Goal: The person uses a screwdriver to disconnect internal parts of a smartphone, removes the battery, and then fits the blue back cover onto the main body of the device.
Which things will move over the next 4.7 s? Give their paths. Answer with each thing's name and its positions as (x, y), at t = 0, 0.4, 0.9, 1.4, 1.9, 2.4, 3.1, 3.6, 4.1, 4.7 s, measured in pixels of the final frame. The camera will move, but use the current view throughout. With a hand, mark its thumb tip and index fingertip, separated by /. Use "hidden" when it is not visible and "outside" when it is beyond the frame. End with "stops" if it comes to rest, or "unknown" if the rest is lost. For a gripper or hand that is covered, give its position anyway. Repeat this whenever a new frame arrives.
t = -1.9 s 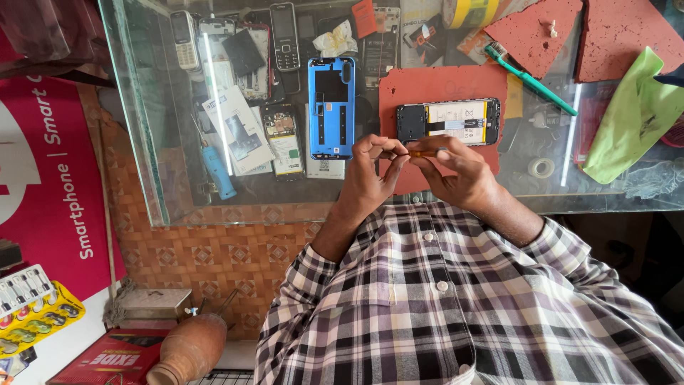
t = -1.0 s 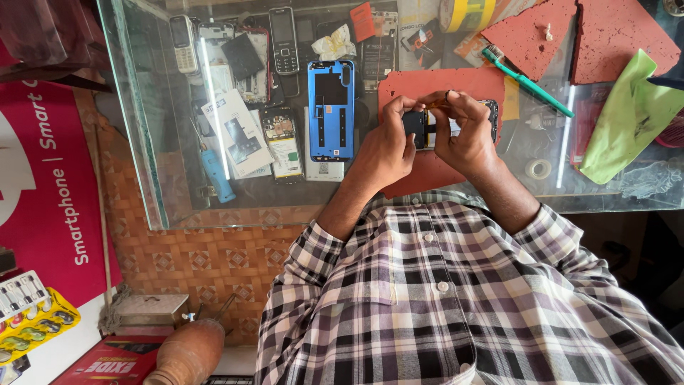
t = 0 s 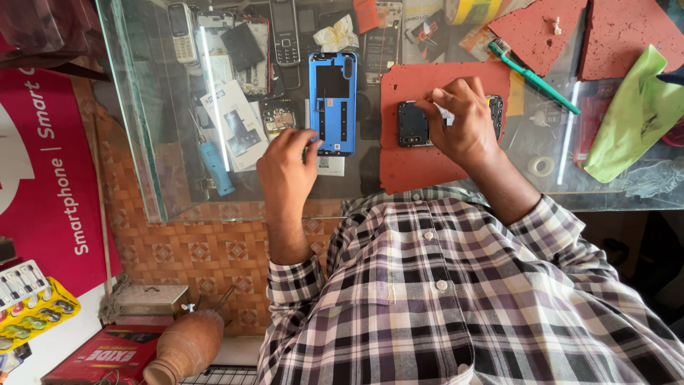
orange precision screwdriver: (433, 97) (441, 94) (443, 93) (451, 103) (440, 148) (427, 153) (413, 148) (407, 139) (402, 140) (400, 135)
left hand: (319, 139)/(313, 136) (333, 143)/(329, 143) (332, 141)/(324, 145) (359, 142)/(353, 143) (404, 160)/(383, 149) (403, 159)/(382, 150) (403, 155)/(382, 138) (391, 157)/(379, 137) (361, 140)/(355, 128) (317, 143)/(313, 141)
right hand: (423, 98)/(440, 86) (427, 102)/(456, 84) (428, 95)/(458, 79) (433, 105)/(460, 87) (423, 155)/(470, 143) (415, 160)/(450, 148) (416, 154)/(421, 146) (410, 143)/(413, 135) (408, 149)/(413, 138) (399, 144)/(404, 125)

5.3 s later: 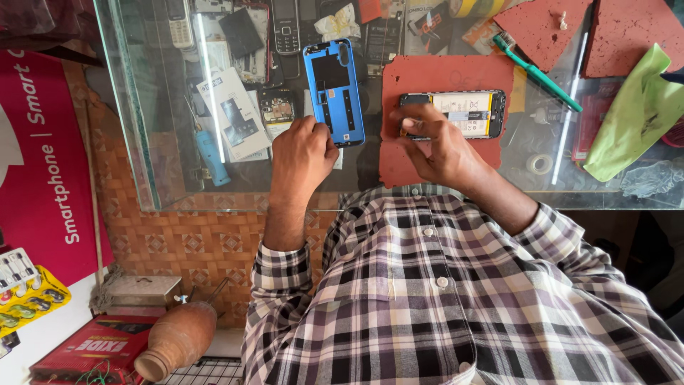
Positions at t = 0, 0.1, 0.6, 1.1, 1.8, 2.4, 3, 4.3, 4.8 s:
orange precision screwdriver: (405, 128) (407, 130) (411, 129) (519, 97) (530, 98) (530, 92) (513, 109) (424, 125) (418, 132)
left hand: (327, 143)/(321, 143) (329, 142)/(323, 142) (334, 149)/(324, 137) (330, 144)/(324, 142) (353, 143)/(346, 139) (424, 142)/(420, 129) (422, 140)/(408, 123) (399, 146)/(389, 115) (398, 157)/(389, 124)
right hand: (405, 144)/(415, 125) (400, 136)/(413, 119) (400, 137)/(418, 120) (506, 104)/(548, 97) (517, 104)/(558, 97) (510, 94)/(550, 84) (495, 116)/(549, 103) (424, 132)/(435, 123) (425, 139)/(426, 125)

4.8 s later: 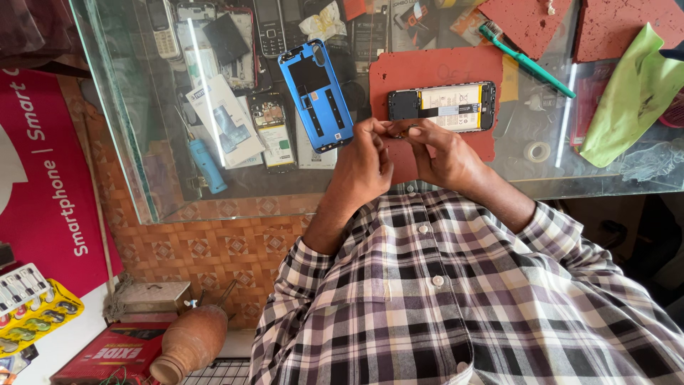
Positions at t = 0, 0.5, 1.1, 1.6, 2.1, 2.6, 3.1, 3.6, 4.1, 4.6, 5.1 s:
orange precision screwdriver: (404, 133) (413, 131) (410, 127) (415, 126) (417, 132) (417, 127) (474, 114) (452, 145) (432, 155) (414, 111) (414, 114)
blue phone back cover: (316, 96) (316, 96) (316, 96) (316, 96) (316, 96) (304, 89) stops
left hand: (388, 158)/(377, 125) (395, 155)/(386, 128) (319, 126)/(316, 117) (321, 132)/(319, 123) (320, 143)/(315, 139) (321, 139)/(314, 137) (383, 144)/(367, 134) (413, 152)/(392, 136) (407, 157)/(390, 143) (391, 138)/(382, 110) (393, 142)/(386, 114)
right hand: (413, 139)/(411, 127) (418, 138)/(419, 122) (407, 136)/(422, 122) (411, 138)/(423, 125) (401, 137)/(425, 116) (410, 135)/(434, 119) (454, 125)/(511, 110) (435, 151)/(490, 142) (422, 156)/(443, 153) (415, 117)/(424, 104) (414, 120)/(423, 109)

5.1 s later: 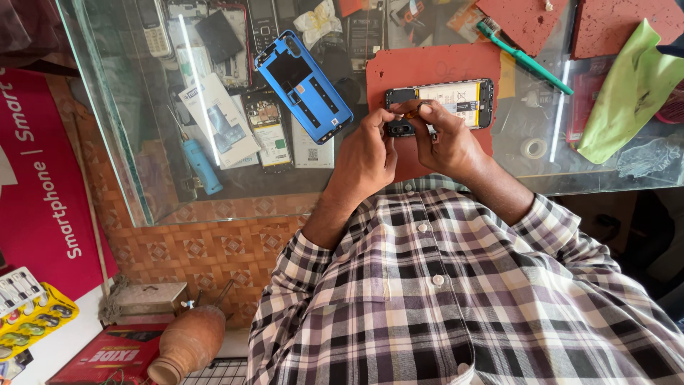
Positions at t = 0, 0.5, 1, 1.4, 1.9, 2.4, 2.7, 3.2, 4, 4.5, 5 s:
orange precision screwdriver: (414, 112) (411, 117) (404, 124) hidden hidden hidden hidden (539, 103) (501, 99) (500, 109) (494, 110)
left hand: (392, 141)/(385, 113) (404, 144)/(389, 102) (404, 146)/(380, 98) (400, 144)/(390, 96) (405, 142)/(385, 93) (415, 141)/(411, 87) (461, 146)/(463, 106) (448, 138)/(449, 115) (460, 136)/(470, 113) (460, 135)/(480, 107) (466, 134)/(479, 111)
right hand: (414, 119)/(423, 108) (404, 135)/(417, 112) (396, 132)/(406, 120) (397, 143)/(405, 118) (401, 134)/(390, 113) (414, 122)/(427, 103) (458, 123)/(469, 106) (527, 118)/(575, 97) (485, 122)/(523, 107) (488, 115)/(526, 95) (477, 115)/(514, 95)

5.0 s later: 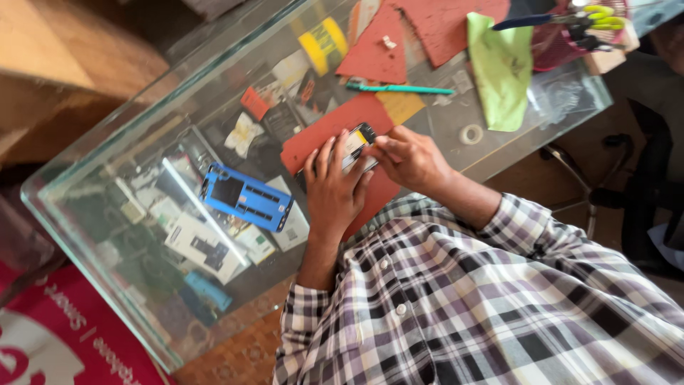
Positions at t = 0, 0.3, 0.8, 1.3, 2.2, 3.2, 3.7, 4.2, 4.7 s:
orange precision screwdriver: (374, 145) (382, 133) (396, 112) (377, 113) (370, 118) (384, 123) (391, 131) (377, 135) (395, 145)
right hand: (368, 153)/(377, 130) (375, 151)/(370, 140) (396, 121)/(413, 98) (375, 118)/(388, 101) (368, 127)/(382, 106) (385, 132)/(399, 111) (390, 140)/(405, 122) (378, 139)/(383, 125) (393, 155)/(406, 136)

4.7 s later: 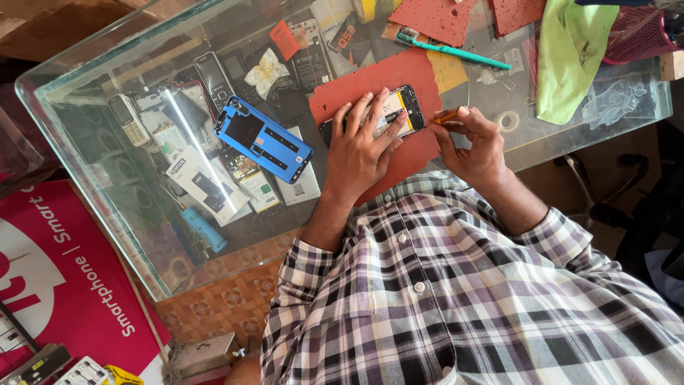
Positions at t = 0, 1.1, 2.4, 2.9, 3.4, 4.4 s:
orange precision screwdriver: (445, 118) (433, 124) (431, 122) (666, 27) hidden hidden
blue phone back cover: (264, 140) (264, 140) (264, 140) (264, 140) (266, 136) (285, 129)
left hand: (401, 140)/(407, 113) (402, 141)/(407, 115) (401, 140)/(405, 115) (396, 150)/(401, 123) (254, 137)/(229, 123) (290, 149)/(261, 140)
right hand: (438, 128)/(463, 109) (425, 129)/(446, 112) (422, 129)/(447, 109) (650, 29)/outside outside (345, 136)/(346, 121)

